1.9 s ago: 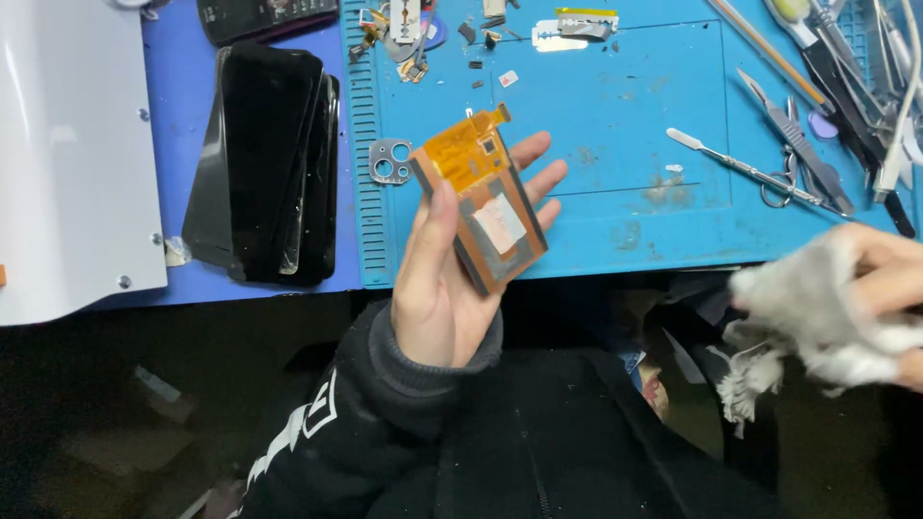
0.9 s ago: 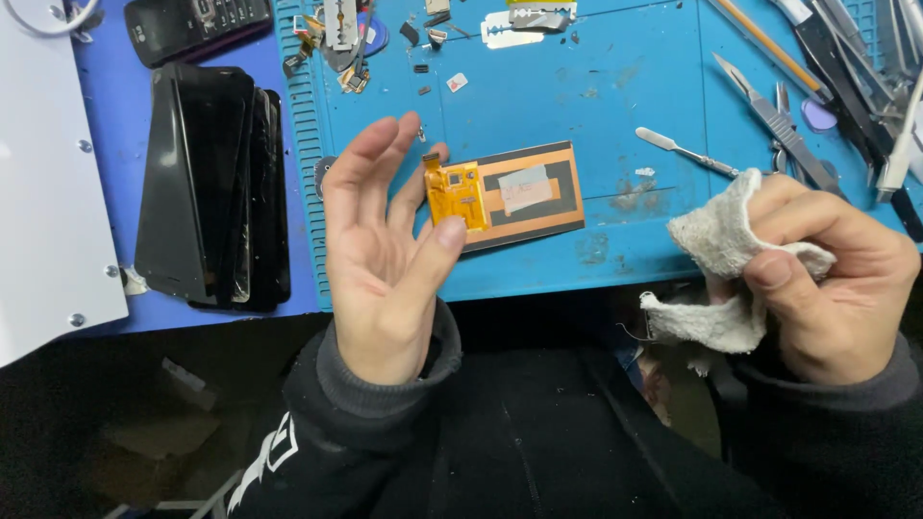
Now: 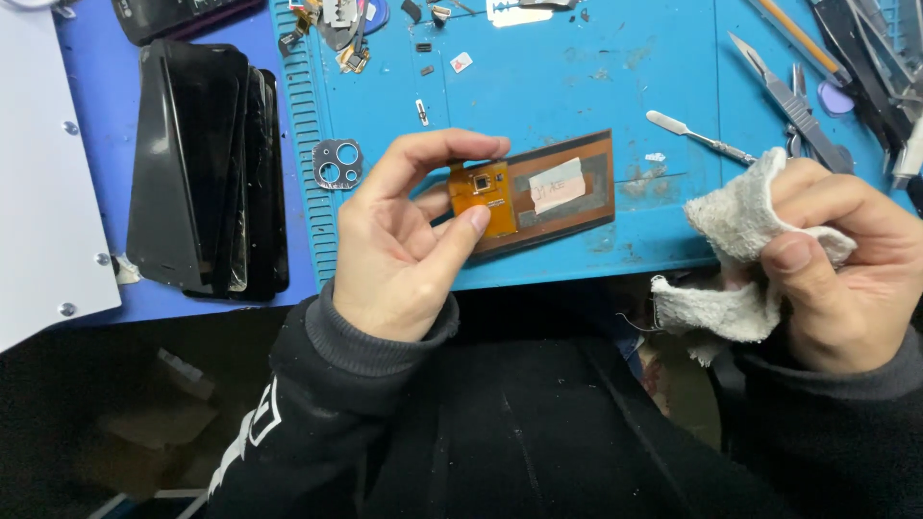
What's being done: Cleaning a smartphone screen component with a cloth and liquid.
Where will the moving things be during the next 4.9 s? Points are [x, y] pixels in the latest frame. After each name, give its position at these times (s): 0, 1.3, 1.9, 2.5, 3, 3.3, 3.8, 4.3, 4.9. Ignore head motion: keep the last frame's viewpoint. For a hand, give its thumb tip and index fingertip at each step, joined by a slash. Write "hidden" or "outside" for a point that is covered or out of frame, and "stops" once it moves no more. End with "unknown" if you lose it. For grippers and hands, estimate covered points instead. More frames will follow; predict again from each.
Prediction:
phone screen panel with orange flex cable: [532, 193] [475, 182] [475, 182] [475, 182] [475, 182] [475, 182] [475, 182] [506, 190] [497, 193]
white cleaning cloth: [740, 242] [661, 317] [535, 325] [521, 334] [548, 323] [578, 318] [763, 239] [628, 217] [638, 201]
left hand: [484, 212]/[480, 152] [536, 289]/[500, 178] [496, 282]/[473, 213] [494, 275]/[513, 261] [517, 338]/[550, 309] [541, 341]/[557, 316] [555, 296]/[542, 229] [533, 239]/[551, 209] [536, 247]/[548, 217]
right hand: [779, 239]/[764, 244] [720, 338]/[694, 321] [622, 273]/[582, 259] [603, 304]/[570, 299] [528, 356]/[516, 308] [565, 357]/[548, 319] [766, 251]/[753, 222] [632, 243]/[609, 215] [666, 254]/[628, 220]

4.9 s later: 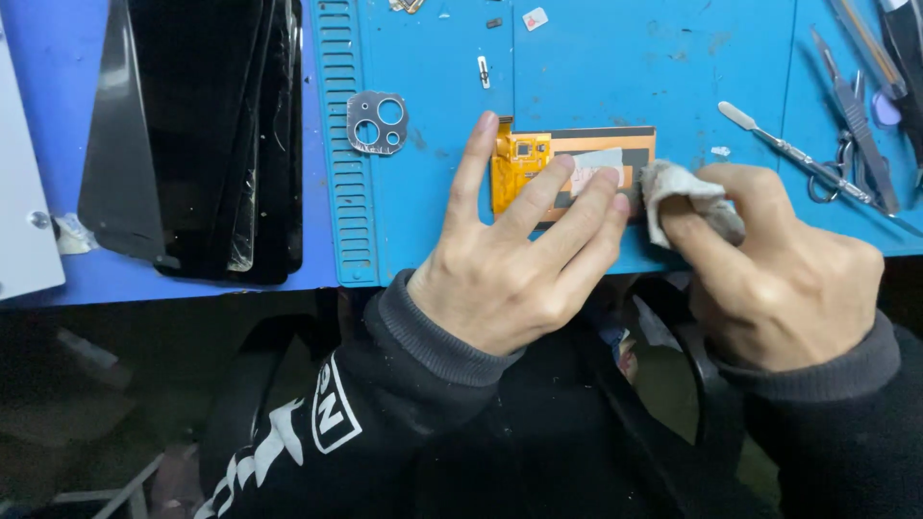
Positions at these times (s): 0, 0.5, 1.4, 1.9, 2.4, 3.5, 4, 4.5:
phone screen panel with orange flex cable: [574, 174] [555, 181] [553, 183] [558, 181] [556, 188] [550, 177] [550, 165] [554, 161]
white cleaning cloth: [684, 199] [682, 212] [678, 208] [684, 218] [670, 213] [667, 158] [670, 171] [676, 177]
right hand: [702, 254]/[673, 217] [732, 266]/[673, 220] [723, 277]/[677, 226] [719, 268]/[671, 224] [697, 238]/[656, 200] [704, 211]/[656, 167] [691, 204]/[652, 164] [705, 216]/[665, 170]

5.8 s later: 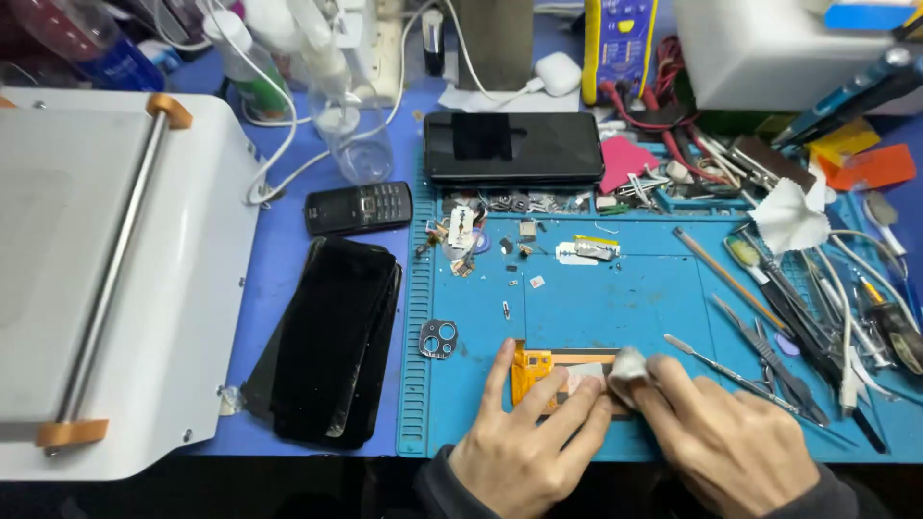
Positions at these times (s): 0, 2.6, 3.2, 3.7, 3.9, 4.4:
white cleaning cloth: [627, 371] [732, 352] [651, 413] [658, 411] [647, 411] [647, 386]
right hand: [675, 420]/[645, 373] [699, 408]/[689, 372] [659, 451]/[638, 409] [682, 437]/[649, 406] [670, 438]/[636, 407] [670, 410]/[633, 381]

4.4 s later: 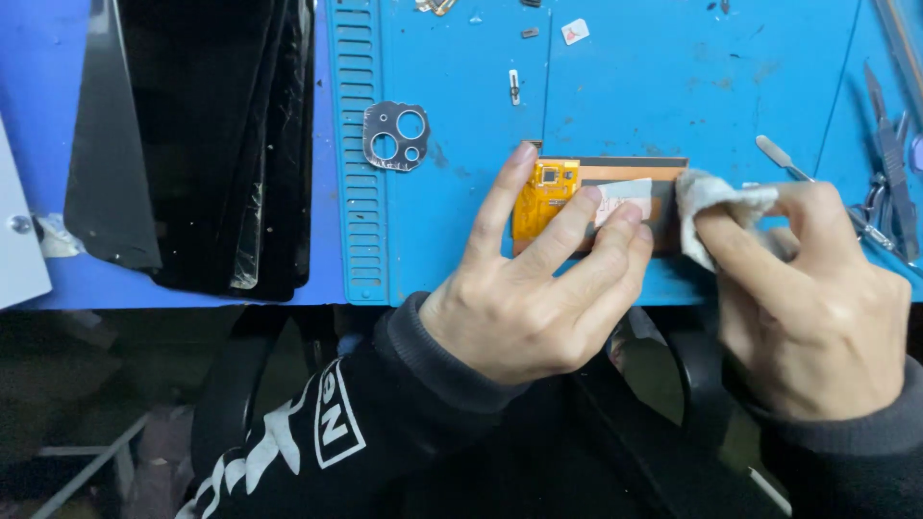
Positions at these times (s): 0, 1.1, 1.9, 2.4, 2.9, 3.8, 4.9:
phone screen panel with orange flex cable: [601, 206] [593, 211] [612, 213] [613, 209] [612, 205] [623, 199] [615, 204]
white cleaning cloth: [717, 209] [643, 180] [729, 195] [673, 191] [792, 218] [626, 257] [693, 266]
left hand: [606, 264]/[626, 233] [614, 280]/[626, 227] [615, 280]/[638, 233] [610, 277]/[645, 234] [601, 279]/[644, 239] [543, 257]/[545, 252] [537, 314]/[583, 212]
right hand: [736, 243]/[699, 201] [703, 222]/[636, 180] [791, 267]/[726, 203] [742, 247]/[682, 194] [823, 276]/[773, 210] [683, 307]/[652, 261] [726, 302]/[690, 264]

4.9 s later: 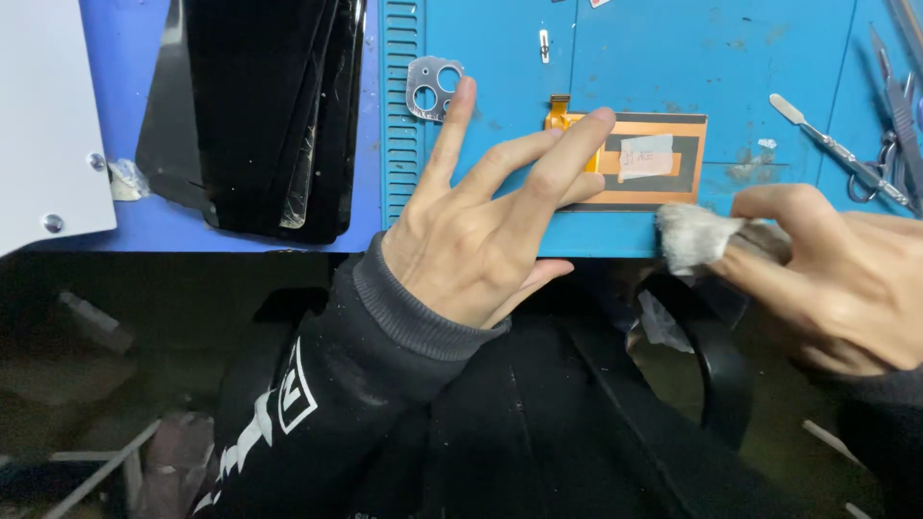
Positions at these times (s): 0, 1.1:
white cleaning cloth: [701, 236] [588, 233]
left hand: [549, 274]/[594, 163] [545, 253]/[595, 172]
right hand: [734, 271]/[698, 235] [650, 277]/[611, 234]

